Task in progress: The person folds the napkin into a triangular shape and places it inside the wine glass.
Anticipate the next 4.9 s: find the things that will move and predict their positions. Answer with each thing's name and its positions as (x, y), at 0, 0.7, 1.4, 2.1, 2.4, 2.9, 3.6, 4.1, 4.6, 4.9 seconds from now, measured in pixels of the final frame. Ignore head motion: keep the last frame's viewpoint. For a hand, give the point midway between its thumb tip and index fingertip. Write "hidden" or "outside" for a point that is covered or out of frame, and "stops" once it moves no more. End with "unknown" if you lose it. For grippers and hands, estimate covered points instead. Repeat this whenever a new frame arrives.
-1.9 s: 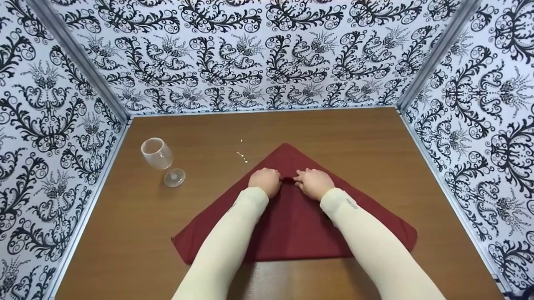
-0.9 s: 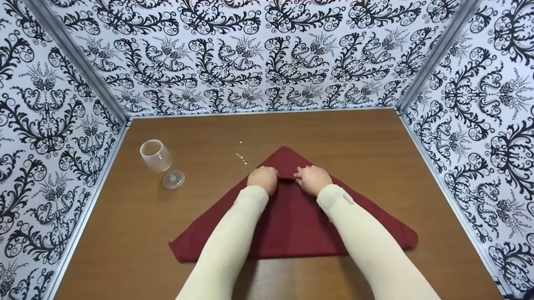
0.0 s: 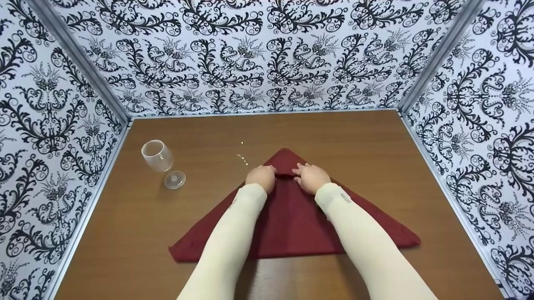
left hand: (277, 178) (273, 171) (270, 176) (271, 167) (269, 166) (269, 166) (266, 166) (266, 169) (283, 207) (283, 208)
right hand: (295, 178) (295, 172) (298, 177) (300, 169) (301, 169) (304, 166) (308, 167) (307, 169) (302, 206) (303, 211)

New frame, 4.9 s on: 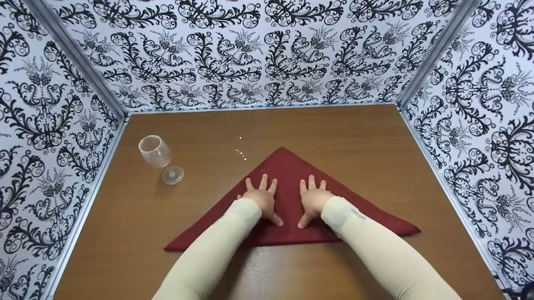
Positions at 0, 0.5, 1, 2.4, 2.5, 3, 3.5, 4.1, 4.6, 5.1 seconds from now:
dark red cloth napkin: (288, 206) (288, 205) (288, 205) (285, 192) (285, 191) (284, 190) (285, 190) (284, 187) (284, 184) (283, 180)
left hand: (281, 203) (281, 203) (281, 203) (277, 190) (278, 189) (277, 188) (272, 202) (271, 200) (270, 197) (270, 193)
right hand: (302, 205) (302, 205) (301, 204) (298, 191) (298, 191) (297, 190) (305, 199) (304, 197) (303, 193) (303, 189)

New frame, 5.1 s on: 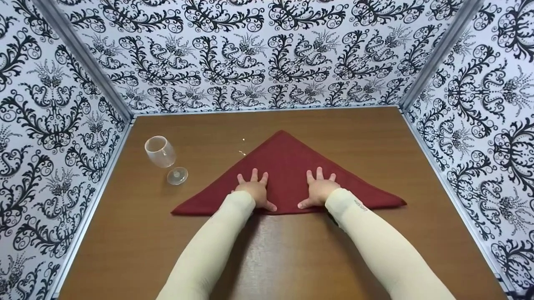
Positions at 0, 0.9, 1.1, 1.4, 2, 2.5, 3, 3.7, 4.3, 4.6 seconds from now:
left hand: (273, 193) (272, 188) (272, 187) (272, 187) (280, 190) (280, 191) (264, 192) (244, 195) (221, 197) (219, 197)
right hand: (305, 190) (304, 186) (304, 185) (304, 184) (294, 191) unknown

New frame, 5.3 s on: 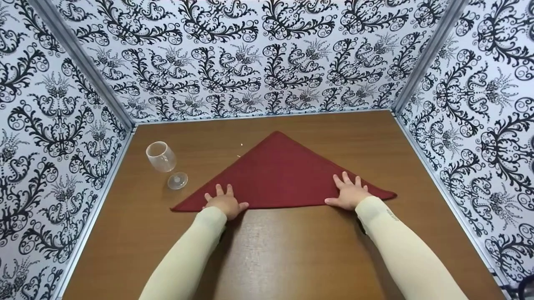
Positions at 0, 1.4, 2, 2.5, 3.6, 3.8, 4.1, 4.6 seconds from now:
dark red cloth napkin: (280, 178) (283, 175) (286, 174) (286, 173) stops
left hand: (239, 196) (261, 190) unknown
right hand: (332, 190) (318, 188) (319, 188) (308, 186) unknown

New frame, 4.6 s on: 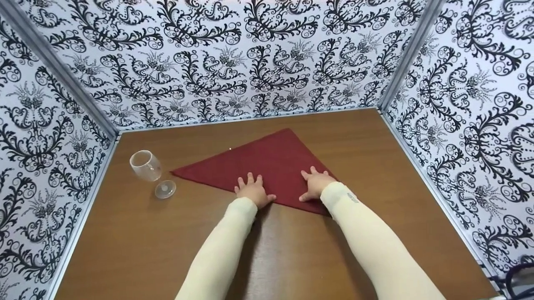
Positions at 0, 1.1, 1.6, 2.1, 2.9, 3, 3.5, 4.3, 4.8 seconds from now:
left hand: (269, 188) (272, 188) (270, 185) (281, 189) (279, 190) (279, 189) (286, 192) (284, 192) unknown

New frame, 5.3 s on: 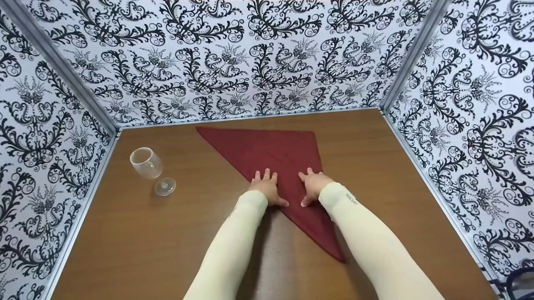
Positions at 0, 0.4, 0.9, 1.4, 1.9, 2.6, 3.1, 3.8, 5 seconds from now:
right hand: (302, 190) (302, 184) (300, 188) (301, 183) (300, 186) (301, 181) (300, 186) (306, 180) (305, 183)

